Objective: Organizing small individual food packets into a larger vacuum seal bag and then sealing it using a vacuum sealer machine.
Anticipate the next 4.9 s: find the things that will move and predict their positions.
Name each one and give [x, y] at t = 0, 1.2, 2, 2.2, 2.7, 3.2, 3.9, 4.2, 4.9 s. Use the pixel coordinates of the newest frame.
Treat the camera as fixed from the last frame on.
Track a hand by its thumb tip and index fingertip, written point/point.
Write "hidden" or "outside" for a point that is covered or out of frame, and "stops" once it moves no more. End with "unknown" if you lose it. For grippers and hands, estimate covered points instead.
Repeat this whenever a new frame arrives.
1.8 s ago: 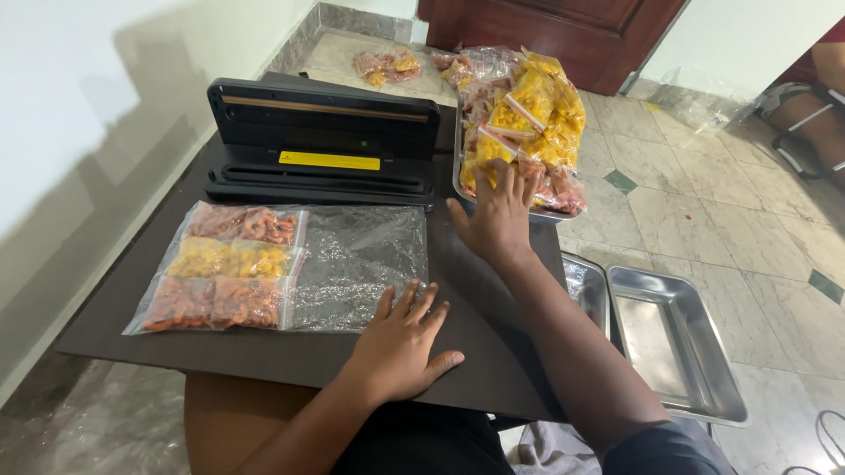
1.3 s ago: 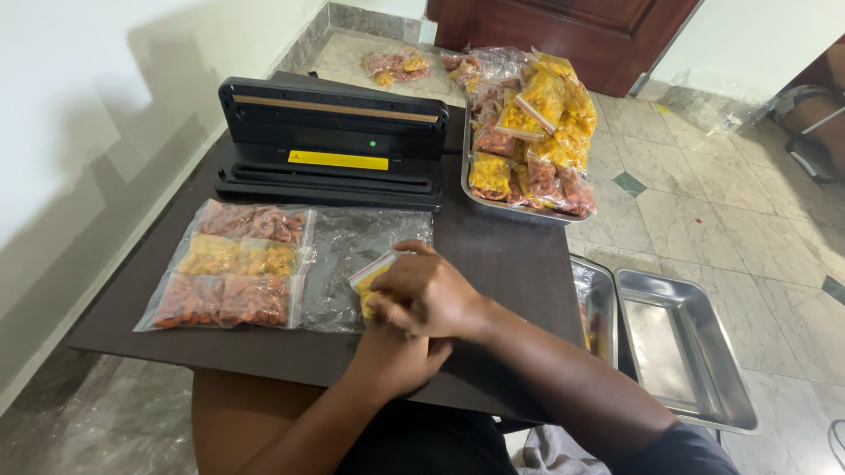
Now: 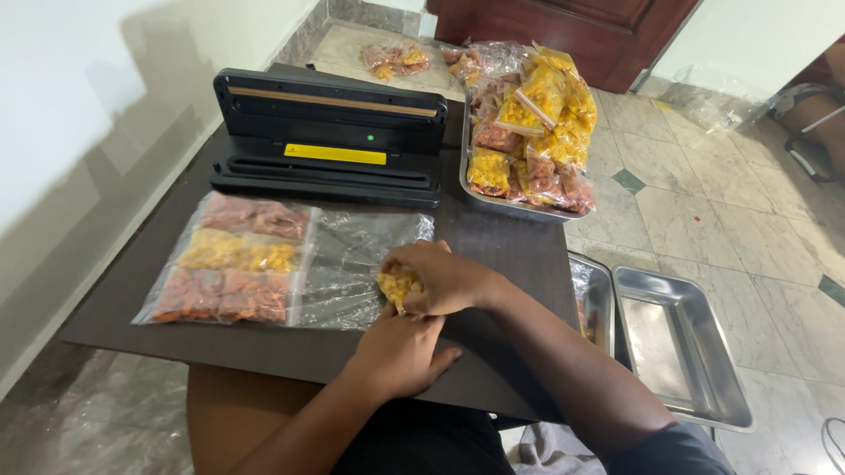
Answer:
large clear vacuum seal bag: [293, 264] [312, 264] [311, 259] [251, 251] [225, 249] [231, 250] [242, 250] [269, 257] [273, 259]
small yellow snack packet: [399, 285] [399, 263] [416, 254] [420, 249] [437, 254] [442, 279] [412, 233] [435, 239] [417, 227]
left hand: [460, 353]/[440, 322] [445, 331]/[421, 290] [283, 305]/[279, 266] [209, 291]/[204, 253] [424, 319]/[394, 285] [367, 280]/[346, 283] [377, 275]/[363, 283] [395, 311]/[379, 319] [374, 283]/[360, 295]
right hand: [409, 305]/[386, 274] [404, 275]/[406, 236] [415, 260]/[406, 234] [426, 249]/[412, 226] [432, 242]/[445, 221] [445, 272]/[455, 262] [423, 223]/[420, 222] [456, 222]/[434, 226] [425, 232]/[432, 212]

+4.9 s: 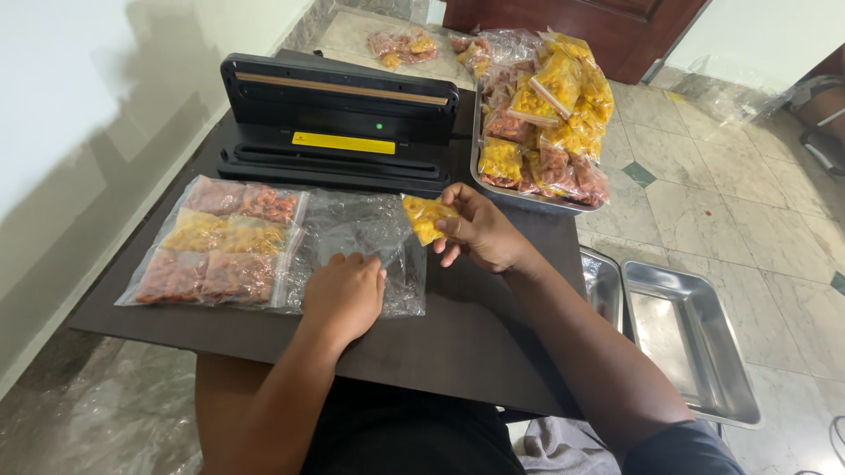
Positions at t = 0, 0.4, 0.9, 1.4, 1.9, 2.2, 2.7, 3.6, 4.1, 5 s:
large clear vacuum seal bag: [281, 248] [283, 243] [312, 252] [349, 277] [354, 271] [360, 275] [373, 269] [296, 244] stops
small yellow snack packet: [426, 218] [437, 235] [402, 239] [374, 247] [374, 232] [382, 237] [316, 208] stops
small yellow snack packet: [500, 160] [500, 160] [500, 160] [500, 160] [500, 160] [500, 160] [500, 160] [500, 160] [503, 156] [372, 261]
left hand: [382, 273]/[368, 286] [370, 253]/[364, 273] [409, 273]/[396, 281] [455, 312]/[440, 316] [434, 310]/[416, 295] [438, 339]/[415, 317] [377, 309]/[366, 267] [308, 281]/[295, 254] [420, 336]/[420, 304] [352, 259]/[353, 245]
right hand: [436, 223]/[442, 203] [456, 232]/[451, 221] [423, 238]/[422, 238] [399, 263]/[392, 244] [386, 263]/[386, 220] [411, 249]/[398, 224] [431, 253]/[413, 234] [463, 194]/[475, 168] [464, 205]/[478, 168] [370, 307]/[355, 288]

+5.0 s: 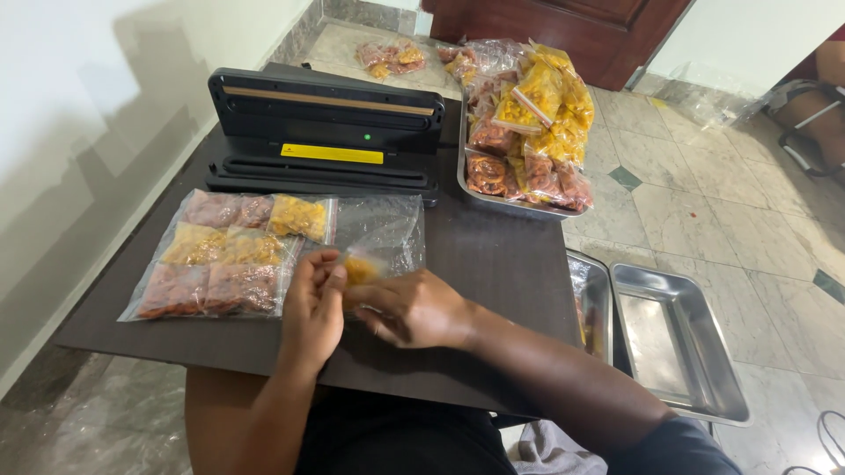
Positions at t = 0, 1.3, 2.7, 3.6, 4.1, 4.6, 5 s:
large clear vacuum seal bag: [281, 256] [281, 256] [287, 258] [329, 276] [347, 292] [315, 272] [277, 253]
small yellow snack packet: [359, 270] [428, 247] [398, 259] [340, 304] [337, 332] [284, 286] [284, 286]
left hand: [340, 268]/[341, 255] [416, 319]/[396, 282] [418, 316]/[397, 262] [466, 350]/[444, 290] [459, 357]/[438, 286] [303, 281]/[269, 247] [268, 252]/[235, 237]
right hand: [358, 316]/[342, 297] [443, 241]/[441, 230] [414, 259]/[402, 251] [390, 323]/[345, 295] [394, 330]/[402, 334] [419, 291]/[402, 279] [418, 263]/[409, 253]

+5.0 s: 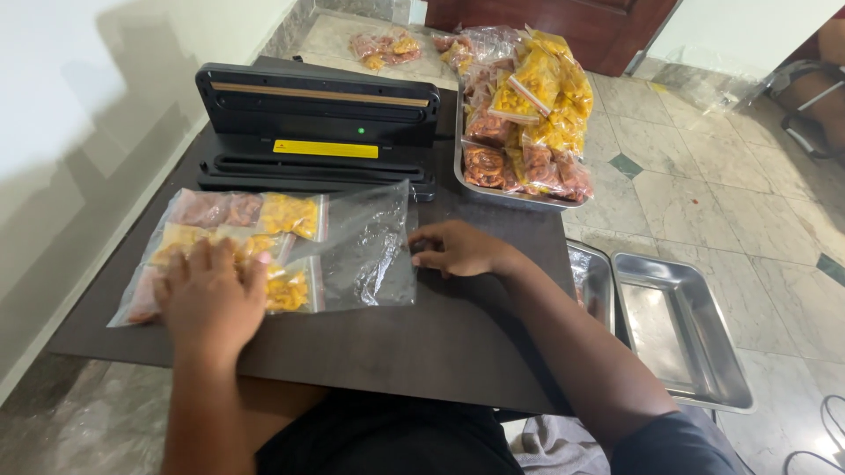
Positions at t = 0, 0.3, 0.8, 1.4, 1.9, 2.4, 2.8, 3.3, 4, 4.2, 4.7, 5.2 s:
bunch of yellow and red snack packets: [544, 71] [544, 71] [544, 71] [544, 71] [544, 71] [534, 63] [537, 57] [502, 79] [494, 133] [489, 130] [488, 134] [480, 138]
left hand: [260, 253]/[227, 238] [444, 330]/[414, 283] [462, 343]/[450, 317] [438, 338]/[417, 291] [437, 340]/[417, 292] [437, 338]/[417, 292] [439, 338]/[418, 291] [436, 335]/[418, 289] stops
right hand: [413, 260]/[405, 249] [420, 264]/[409, 266] [390, 286]/[376, 269] [475, 165]/[478, 139] [510, 8]/[503, 14] [523, 68]/[541, 34] [539, 46]/[542, 14] [507, 103]/[521, 53] [465, 164]/[465, 142] [459, 163]/[467, 135] [449, 180]/[468, 140] [405, 258]/[414, 238]

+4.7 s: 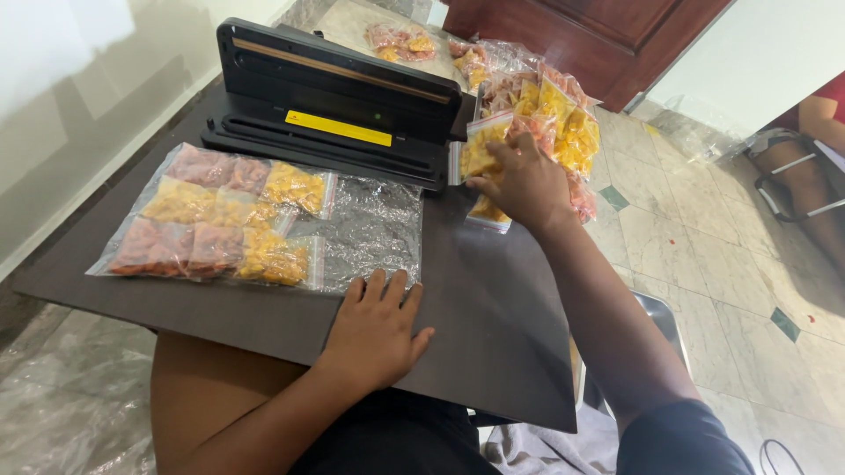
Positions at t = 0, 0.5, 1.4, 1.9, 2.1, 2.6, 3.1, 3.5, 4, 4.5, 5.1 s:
small yellow snack packet: hidden hidden [438, 211] [405, 241] [427, 223] [413, 246] [424, 218] [409, 239] [407, 257] [410, 258] [408, 228]
left hand: [431, 331]/[418, 285] [431, 330]/[417, 289] [421, 318]/[411, 272] [421, 320]/[388, 268] [415, 312]/[382, 256] [412, 307]/[378, 249] [412, 302]/[382, 258] [413, 305]/[383, 243] [411, 301]/[380, 246] [414, 308]/[389, 251] [424, 321]/[407, 259]
right hand: [467, 181]/[490, 145] [416, 251]/[426, 233] [432, 236]/[449, 219] [418, 265]/[417, 224] [439, 243]/[449, 214] [433, 250]/[433, 243] [442, 233]/[450, 234] [429, 251]/[434, 249] [415, 251]/[416, 251] [399, 278]/[412, 255] [419, 243]/[439, 246]

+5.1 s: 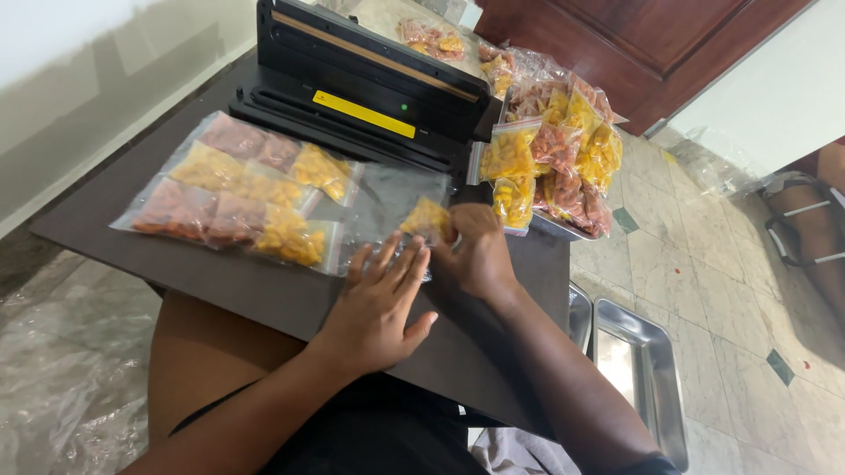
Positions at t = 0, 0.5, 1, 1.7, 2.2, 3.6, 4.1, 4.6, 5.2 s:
large clear vacuum seal bag: [284, 201] [335, 237] [345, 254] [351, 256] [366, 260] [294, 226] [270, 213] stops
small yellow snack packet: [426, 222] [385, 248] [364, 257] [343, 262] [320, 212] stops
small yellow snack packet: [514, 203] [514, 203] [514, 203] [514, 203] [514, 203] [514, 203] [512, 205] [499, 224] [452, 254]
left hand: [433, 315]/[425, 251] [477, 363]/[484, 297] [486, 381]/[494, 318] [481, 394]/[506, 342] [301, 285]/[273, 232] [302, 274]/[277, 205] [284, 227]/[265, 190] [428, 302]/[392, 260] [409, 287]/[396, 262]
right hand: [435, 238]/[455, 243] [410, 261]/[411, 251] [431, 238]/[389, 237] [400, 271]/[390, 244] [389, 292]/[379, 248] [399, 316]/[394, 231] [507, 210]/[530, 226] [499, 229]/[508, 214] [466, 222]/[456, 214]

